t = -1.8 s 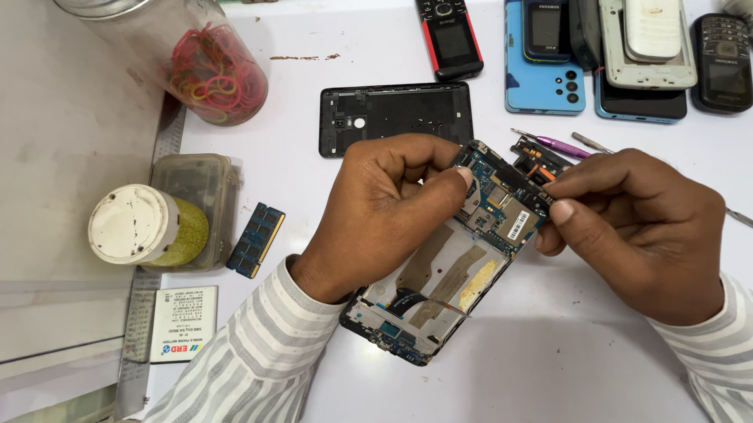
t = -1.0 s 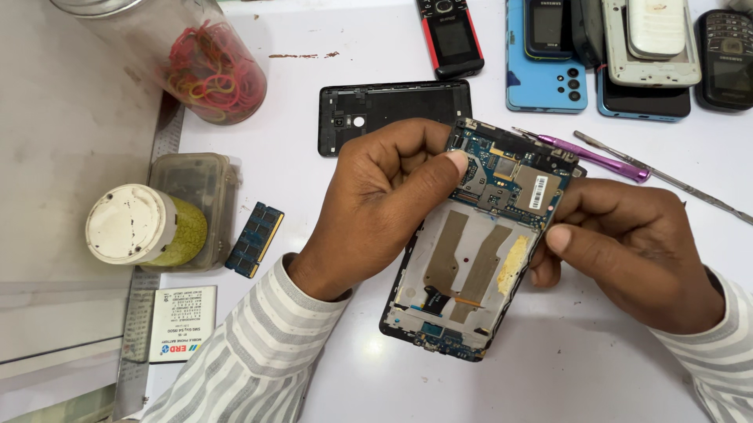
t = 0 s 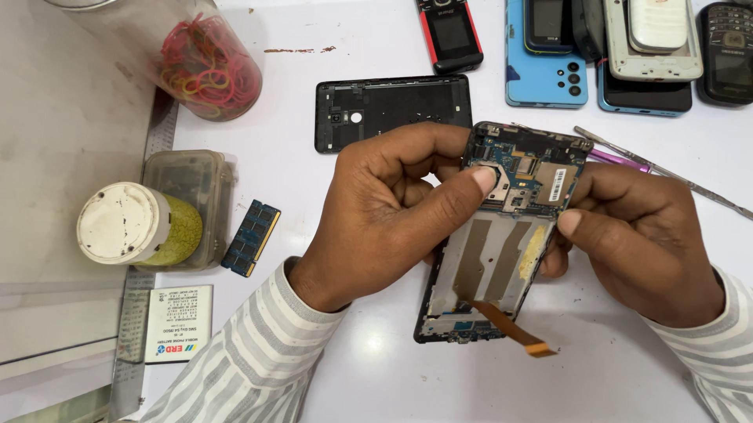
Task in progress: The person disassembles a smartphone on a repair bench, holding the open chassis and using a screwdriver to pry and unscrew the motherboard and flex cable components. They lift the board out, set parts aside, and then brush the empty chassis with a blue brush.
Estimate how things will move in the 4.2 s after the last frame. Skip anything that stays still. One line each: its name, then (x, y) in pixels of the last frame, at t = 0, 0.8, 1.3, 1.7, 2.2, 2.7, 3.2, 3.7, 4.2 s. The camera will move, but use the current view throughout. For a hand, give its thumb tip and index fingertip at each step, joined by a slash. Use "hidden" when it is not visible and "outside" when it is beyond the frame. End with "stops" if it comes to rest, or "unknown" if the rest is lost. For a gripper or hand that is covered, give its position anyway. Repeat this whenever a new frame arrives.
open smartphone chassis: (500, 235) (468, 170) (462, 159) (462, 160) (464, 163) (484, 152) (481, 143) (486, 144) (487, 146)
left hand: (477, 178)/(493, 158) (408, 105)/(426, 104) (397, 102)/(417, 96) (399, 102)/(418, 93) (401, 103)/(419, 97) (434, 135)/(461, 133) (430, 131)/(455, 116) (434, 134)/(458, 111) (440, 136)/(464, 112)
right hand: (572, 219)/(539, 207) (559, 254)/(522, 234) (558, 255)/(525, 239) (553, 254)/(528, 243) (560, 267)/(517, 234) (556, 248)/(524, 221) (568, 258)/(519, 212) (565, 253)/(520, 207) (554, 253)/(519, 209)

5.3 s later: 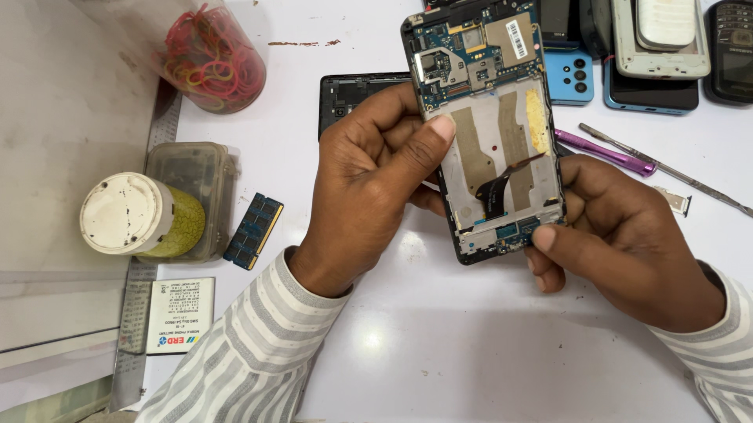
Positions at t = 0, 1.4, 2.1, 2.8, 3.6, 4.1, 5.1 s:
open smartphone chassis: (488, 135) (492, 129) (503, 162) (515, 190) (513, 196) stops
left hand: (440, 123)/(464, 96) (451, 122)/(470, 96) (459, 141)/(479, 139) (449, 171)/(493, 128) (477, 157)/(492, 159) (477, 156)/(491, 153) (475, 170)/(494, 148)
right hand: (545, 235)/(519, 194) (534, 253)/(524, 172) (583, 187)/(537, 204) (582, 176)/(549, 208) (579, 192)/(555, 224) stops

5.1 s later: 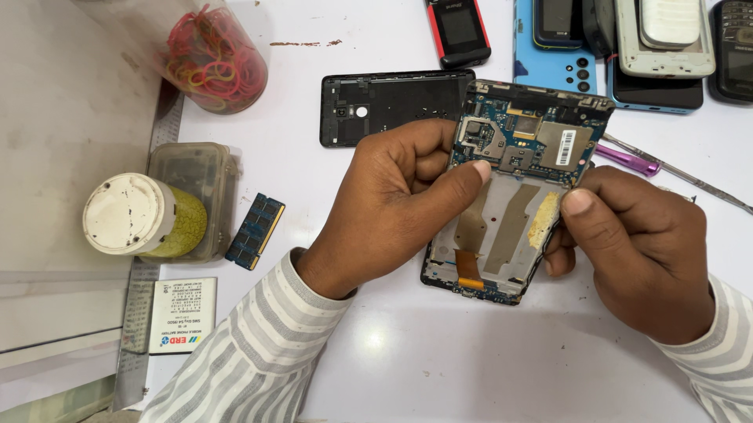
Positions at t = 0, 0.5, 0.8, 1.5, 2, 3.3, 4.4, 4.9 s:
open smartphone chassis: (513, 197) (513, 197) (511, 197) (509, 196) (510, 200) (506, 224) (526, 221) (527, 224)
left hand: (478, 173)/(496, 151) (480, 177)/(498, 150) (478, 177)/(497, 150) (475, 172)/(496, 149) (465, 163)/(494, 155) (476, 166)/(481, 141) (472, 178)/(508, 103) (448, 192)/(508, 100)
right hand: (576, 198)/(552, 228) (574, 199)/(553, 230) (574, 199)/(553, 230) (571, 199)/(551, 230) (581, 198)/(558, 230) (574, 212)/(554, 236) (591, 197)/(559, 222) (589, 198)/(556, 224)

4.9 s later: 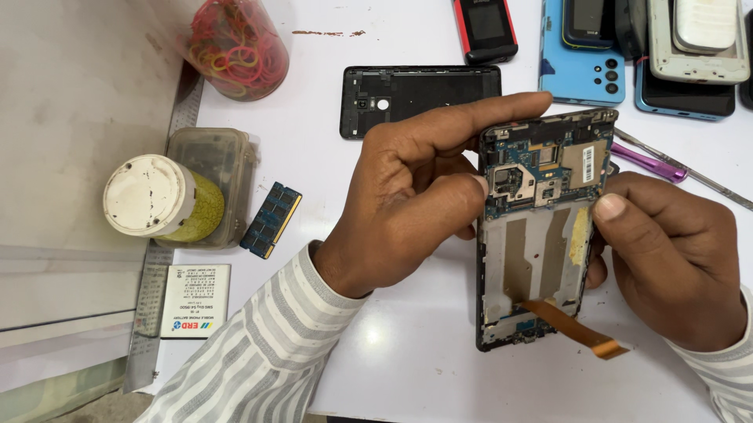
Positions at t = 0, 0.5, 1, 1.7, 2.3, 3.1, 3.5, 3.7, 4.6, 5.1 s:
open smartphone chassis: (542, 228) (540, 227) (536, 226) (536, 224) (534, 222) (530, 223) (533, 224) (534, 222) (556, 205) (559, 208)
left hand: (467, 192)/(533, 101) (469, 190)/(528, 105) (472, 180)/(519, 110) (481, 179)/(521, 116) (489, 171)/(528, 109) (478, 177)/(503, 118) (470, 179)/(504, 114) (467, 169)/(501, 109) (449, 116)/(460, 118) (430, 102)/(435, 142)
right hand: (606, 206)/(570, 230) (606, 205)/(571, 231) (603, 207)/(575, 232) (608, 210)/(579, 229) (608, 209)/(582, 230) (603, 209)/(581, 234) (604, 207)/(579, 233) (607, 205)/(581, 231) (637, 190)/(598, 210) (642, 196)/(601, 212)

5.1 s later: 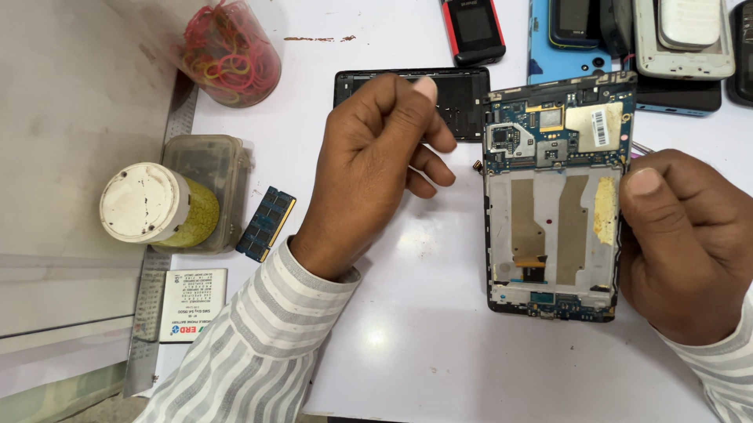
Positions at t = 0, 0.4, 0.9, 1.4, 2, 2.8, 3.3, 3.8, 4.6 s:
open smartphone chassis: (557, 197) (558, 199) (556, 204) (552, 199) (550, 202) (544, 193) (522, 186) (453, 254) (424, 272)
left hand: (423, 88)/(430, 130) (369, 100)/(372, 86) (311, 52)/(305, 64) (338, 100)/(341, 88) (295, 65)/(290, 56) (461, 133)/(489, 120) (486, 175)/(499, 88) (446, 228)/(482, 194) (432, 253)/(452, 232)
right hand: (640, 184)/(600, 201) (644, 182)/(601, 194) (643, 188)/(607, 207) (636, 185)/(600, 199) (636, 185)/(601, 209) (627, 174)/(585, 205) (591, 171)/(558, 200) (648, 132)/(655, 123) (633, 173)/(637, 147)

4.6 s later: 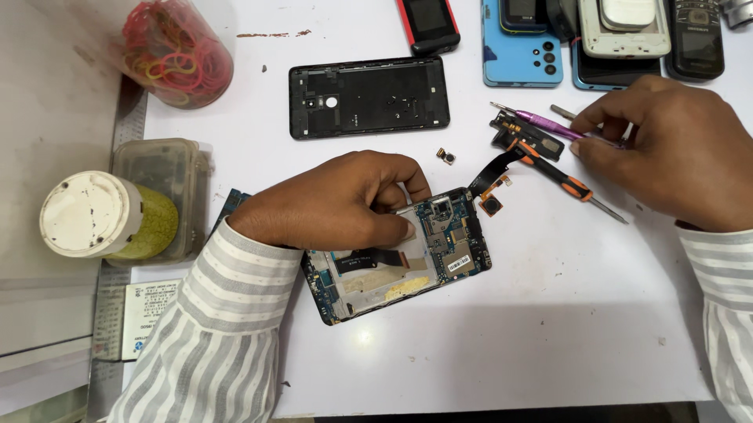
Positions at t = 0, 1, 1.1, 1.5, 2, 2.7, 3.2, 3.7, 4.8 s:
open smartphone chassis: (398, 257) (411, 265) (415, 265) (421, 251) stops
orange and black screwdriver: (564, 180) (598, 202) (599, 207) (592, 226) (580, 223) (578, 218) (582, 208) (579, 171) (585, 168)
left hand: (403, 238)/(421, 216) (420, 239)/(428, 230) (421, 237)/(428, 228) (417, 201)/(434, 210) (408, 202)/(429, 206) (403, 202)/(431, 207) (403, 201)/(432, 204) (404, 198)/(434, 200) (426, 204)/(442, 205)
right hand: (582, 148)/(584, 123) (579, 206)/(568, 205) (578, 207)/(567, 208) (556, 216)/(565, 205) (541, 215)/(540, 204) (537, 211)/(534, 199) (542, 198)/(533, 195) (568, 172)/(560, 163) (573, 168)/(574, 177)

